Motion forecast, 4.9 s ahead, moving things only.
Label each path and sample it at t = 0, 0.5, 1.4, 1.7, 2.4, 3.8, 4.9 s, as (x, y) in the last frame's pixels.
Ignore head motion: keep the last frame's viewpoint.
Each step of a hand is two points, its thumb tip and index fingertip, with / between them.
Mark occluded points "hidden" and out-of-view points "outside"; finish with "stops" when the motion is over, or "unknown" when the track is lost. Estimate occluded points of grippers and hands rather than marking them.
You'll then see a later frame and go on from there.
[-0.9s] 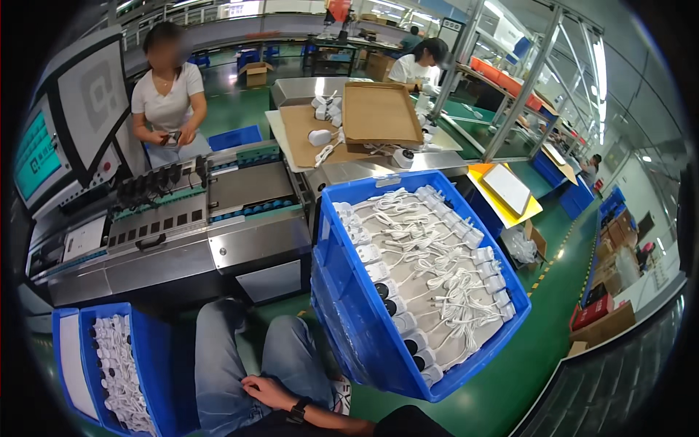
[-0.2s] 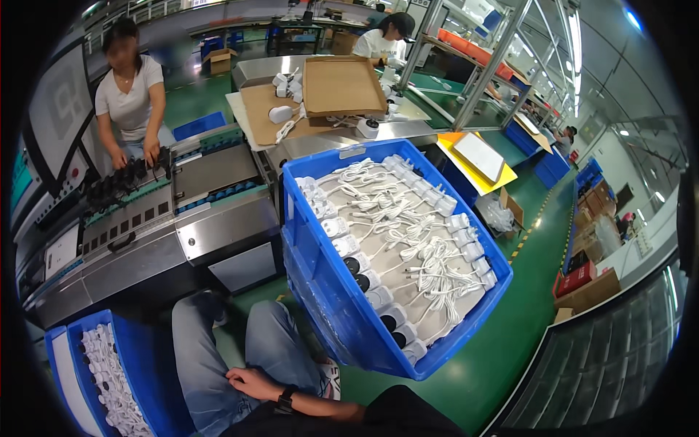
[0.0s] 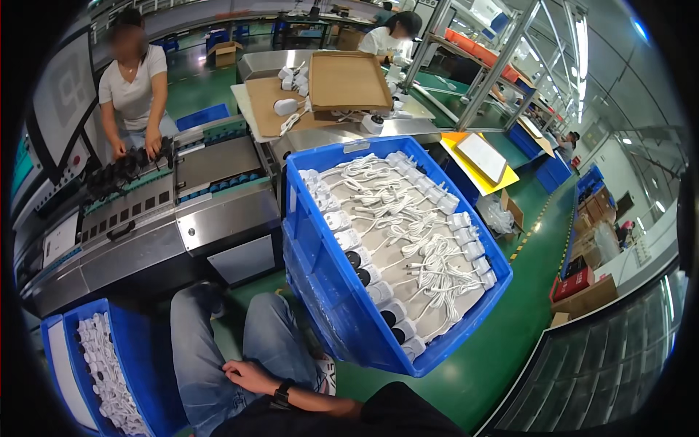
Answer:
left hand: outside/(191, 434) outside/(199, 429) outside outside outside (242, 429)/(246, 422) (238, 411)/(239, 405)
right hand: (230, 374)/(226, 367) (238, 380)/(234, 374) (337, 387)/(336, 376) (354, 398)/(351, 390) (360, 396)/(355, 396) (269, 425)/(264, 420) (258, 411)/(255, 405)

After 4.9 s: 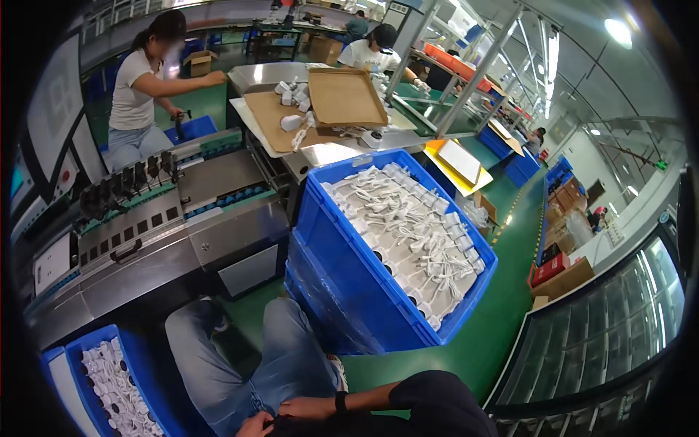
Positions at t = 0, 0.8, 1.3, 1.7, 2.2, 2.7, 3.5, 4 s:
black waist bag with strap: hidden hidden hidden hidden hidden (406, 411) (316, 387) (258, 423)
left hand: (272, 424)/(271, 419) (198, 418)/(202, 423) outside outside outside outside outside outside
right hand: (290, 421)/(286, 416) (347, 367)/(345, 374) (389, 369)/(389, 376) (401, 406)/(395, 406) (412, 415)/(408, 414) (413, 400)/(419, 400) (308, 333)/(303, 329) outside

